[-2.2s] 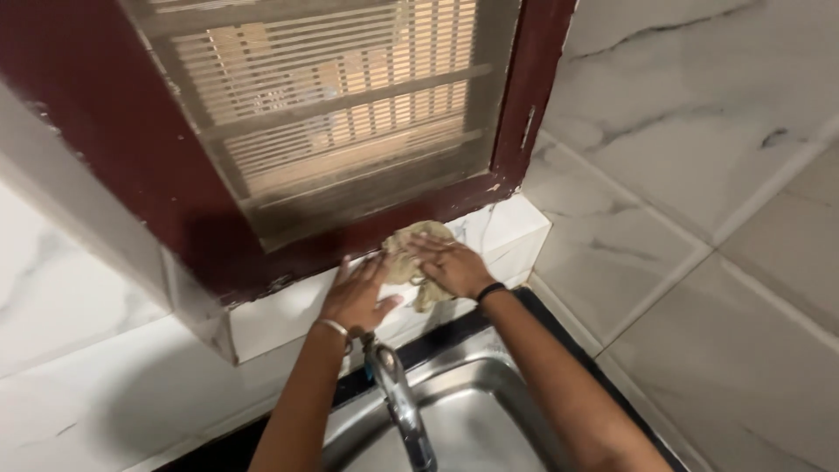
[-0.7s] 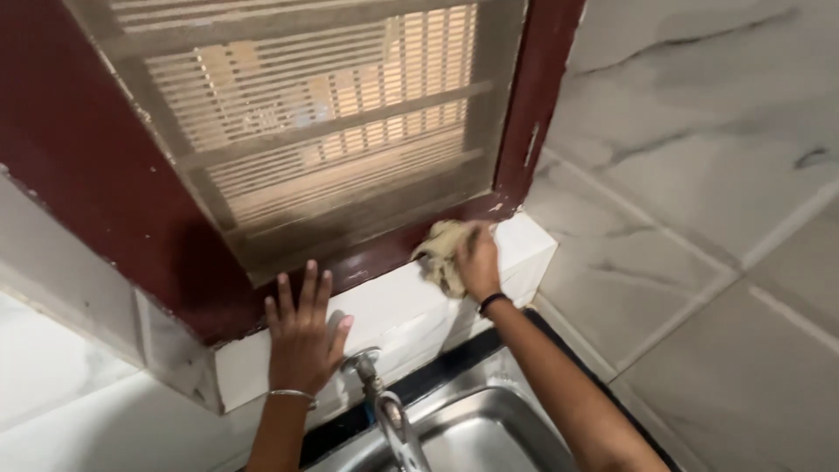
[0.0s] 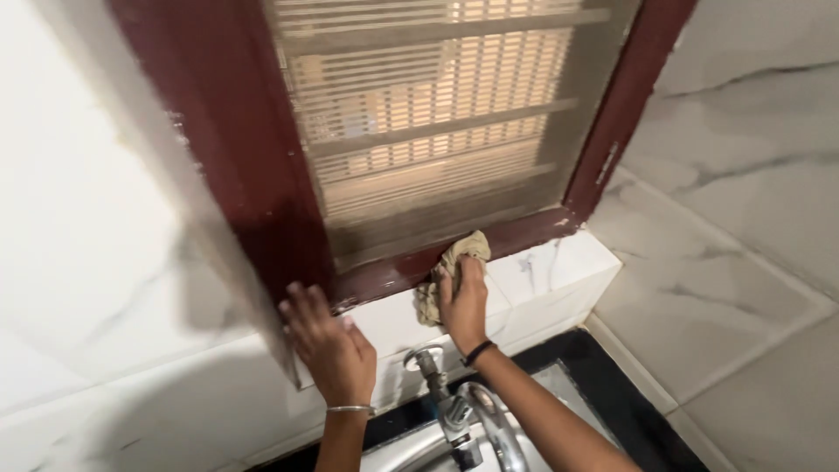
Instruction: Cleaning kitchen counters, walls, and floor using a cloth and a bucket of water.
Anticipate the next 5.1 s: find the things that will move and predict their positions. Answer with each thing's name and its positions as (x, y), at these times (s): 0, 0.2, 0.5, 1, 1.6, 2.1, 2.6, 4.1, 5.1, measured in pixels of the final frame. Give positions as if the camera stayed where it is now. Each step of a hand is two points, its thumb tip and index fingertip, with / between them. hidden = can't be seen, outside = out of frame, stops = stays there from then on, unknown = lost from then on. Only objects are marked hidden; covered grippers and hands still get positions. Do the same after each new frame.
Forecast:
beige cleaning cloth: (451, 270) (420, 281) (341, 254) (253, 102) (390, 269) (556, 242) (480, 291) (512, 345) (463, 372)
left hand: (353, 320)/(319, 283) (334, 330)/(294, 292) (321, 329)/(307, 280) (263, 265)/(255, 219) (351, 327)/(361, 280) (449, 334)/(443, 288) (444, 327)/(448, 287) (458, 376)/(490, 347) (449, 379)/(490, 345)
right hand: (446, 272)/(457, 260) (419, 288)/(421, 273) (343, 273)/(343, 247) (274, 143)/(230, 121) (379, 309)/(373, 305) (560, 259)/(550, 242) (498, 325)/(491, 300) (506, 355)/(511, 340) (443, 388)/(451, 371)

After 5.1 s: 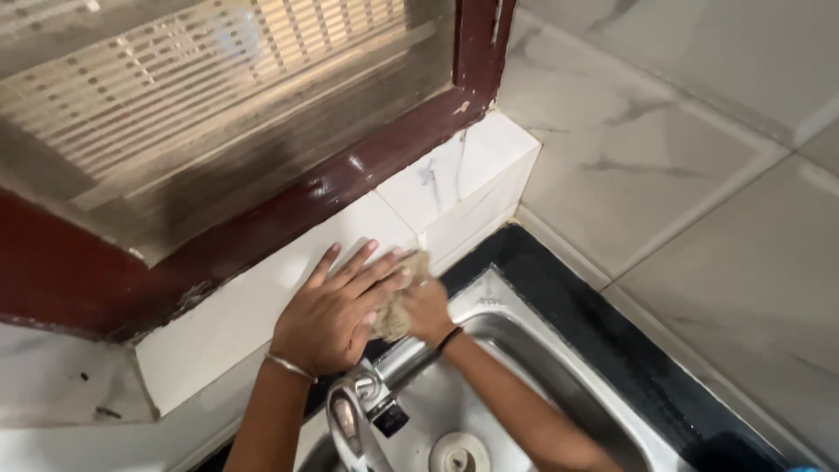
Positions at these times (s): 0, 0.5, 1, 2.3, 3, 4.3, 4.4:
beige cleaning cloth: (401, 291) (499, 239) (313, 359) (511, 246) (604, 390) outside outside
left hand: (363, 321)/(403, 271) (371, 319)/(414, 263) (275, 379)/(262, 337) (526, 301)/(505, 263) (583, 456)/(580, 419) outside outside
right hand: (383, 314)/(388, 294) (493, 240)/(484, 236) (280, 392)/(278, 359) (523, 261)/(509, 243) (596, 406)/(596, 376) outside outside

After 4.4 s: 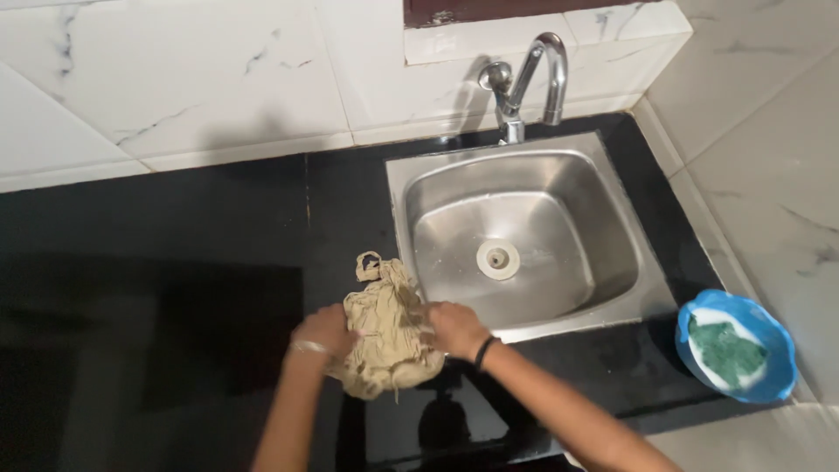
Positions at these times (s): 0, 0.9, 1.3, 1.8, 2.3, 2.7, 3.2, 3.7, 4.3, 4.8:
beige cleaning cloth: (385, 330) (401, 164) (540, 142) (636, 199) (651, 260) (618, 312) (620, 283) (637, 252) (666, 354) (496, 393)
blue soap bowl with green scrubber: (735, 346) (735, 346) (735, 346) (735, 346) (714, 352) (662, 246) (625, 144) (636, 143) stops
left hand: (361, 337)/(342, 320) (417, 188)/(410, 161) (550, 166)/(551, 146) (636, 241)/(648, 222) (619, 302)/(642, 291) (615, 336)/(644, 332) (701, 305)/(683, 277) (673, 291)/(671, 255) (655, 407)/(692, 401) (495, 412)/(501, 410)
right hand: (420, 342)/(408, 315) (426, 188)/(419, 165) (556, 164)/(559, 141) (659, 241)/(652, 234) (705, 318)/(694, 310) (686, 248)/(688, 241) (634, 169)/(627, 172) (677, 250)/(659, 227) (717, 392)/(722, 372) (522, 447)/(509, 430)

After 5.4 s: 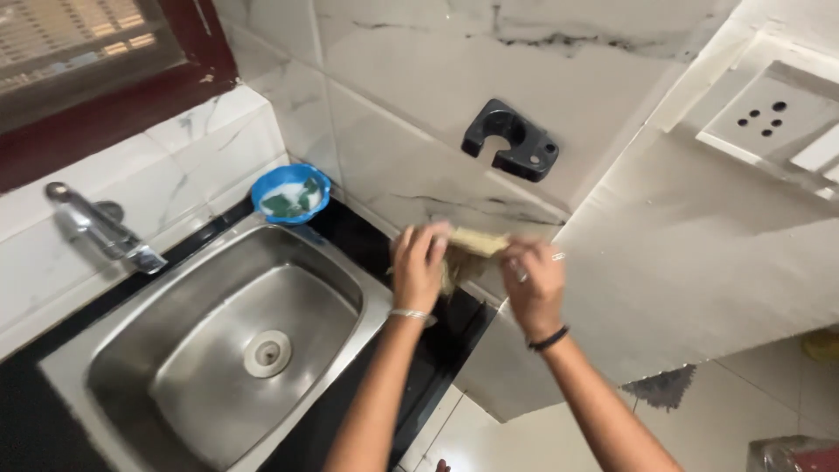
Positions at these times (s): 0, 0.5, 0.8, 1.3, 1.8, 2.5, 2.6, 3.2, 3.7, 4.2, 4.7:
beige cleaning cloth: (465, 252) (467, 252) (449, 278) (468, 217) (496, 237) (494, 148) (507, 155) (426, 104) outside (349, 3) (423, 109)
left hand: (444, 240)/(445, 228) (505, 263)/(474, 236) (483, 286)/(444, 268) (543, 220)/(497, 190) (481, 233)/(457, 205) (522, 173)/(526, 159) (535, 193)/(521, 142) (404, 97)/(403, 80) (578, 101)/(631, 31) (383, 21)/outside (407, 139)/(419, 108)
right hand: (504, 258)/(510, 255) (513, 281)/(505, 259) (488, 302)/(474, 278) (550, 222)/(556, 220) (569, 245)/(545, 228) (560, 167)/(530, 161) (560, 170)/(523, 160) (569, 152)/(522, 157) (599, 86)/(616, 31) (378, 57)/outside (415, 140)/(435, 95)

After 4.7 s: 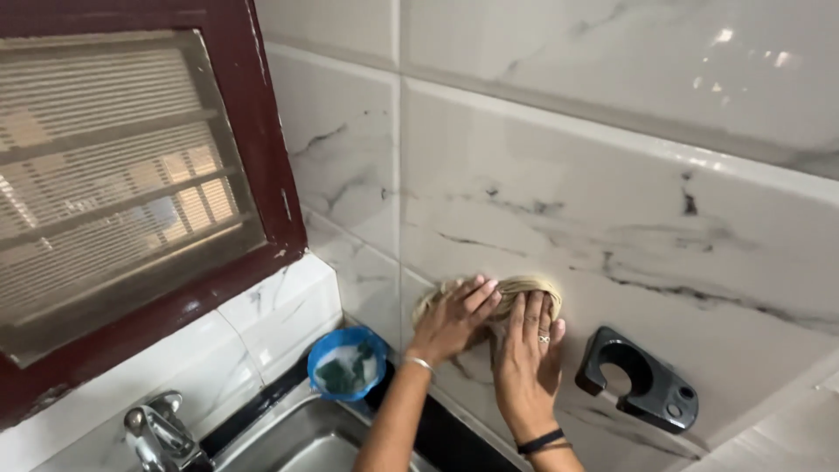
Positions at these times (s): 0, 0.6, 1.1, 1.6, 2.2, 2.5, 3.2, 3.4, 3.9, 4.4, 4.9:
beige cleaning cloth: (505, 299) (376, 162) (421, 260) (612, 428) (417, 326) (438, 389) (600, 453) outside outside outside outside
left hand: (482, 319)/(497, 294) (347, 154)/(349, 126) (417, 277)/(389, 253) (586, 444)/(584, 415) (436, 371)/(430, 351) (482, 447)/(468, 422) outside/(615, 464) outside outside outside outside
right hand: (504, 338)/(526, 296) (374, 152)/(354, 108) (420, 295)/(422, 260) unknown

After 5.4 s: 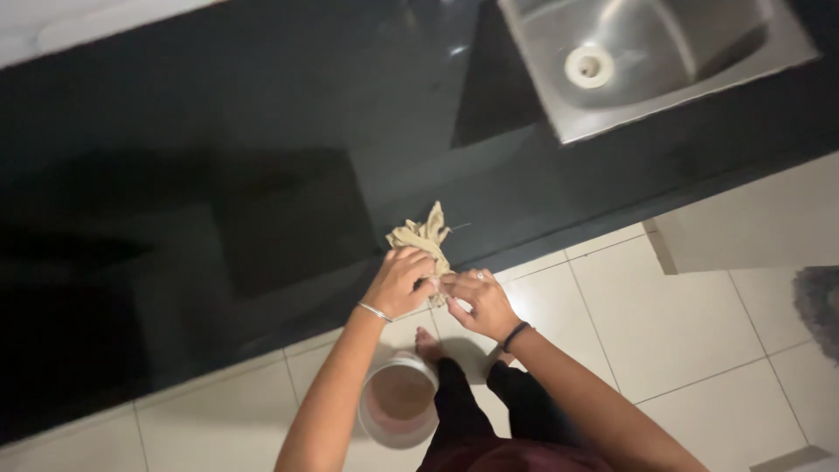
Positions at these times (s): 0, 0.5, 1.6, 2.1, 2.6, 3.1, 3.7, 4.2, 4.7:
beige cleaning cloth: (421, 241) (390, 274) (364, 376) (405, 443) (405, 422) (407, 401) (406, 423) (403, 421) (397, 455)
left hand: (435, 281)/(431, 276) (397, 305)/(399, 297) (378, 386)/(373, 386) (394, 437)/(393, 431) (390, 438)/(397, 433) (391, 436)/(402, 415) (384, 452)/(392, 429) (386, 438)/(396, 419) (409, 419)/(413, 412)
right hand: (451, 301)/(442, 288) (413, 325)/(403, 315) (384, 405)/(380, 394) (431, 447)/(426, 437) (409, 446)/(418, 439) (395, 434)/(401, 431) (405, 455)/(412, 454) (391, 447)/(394, 443) outside

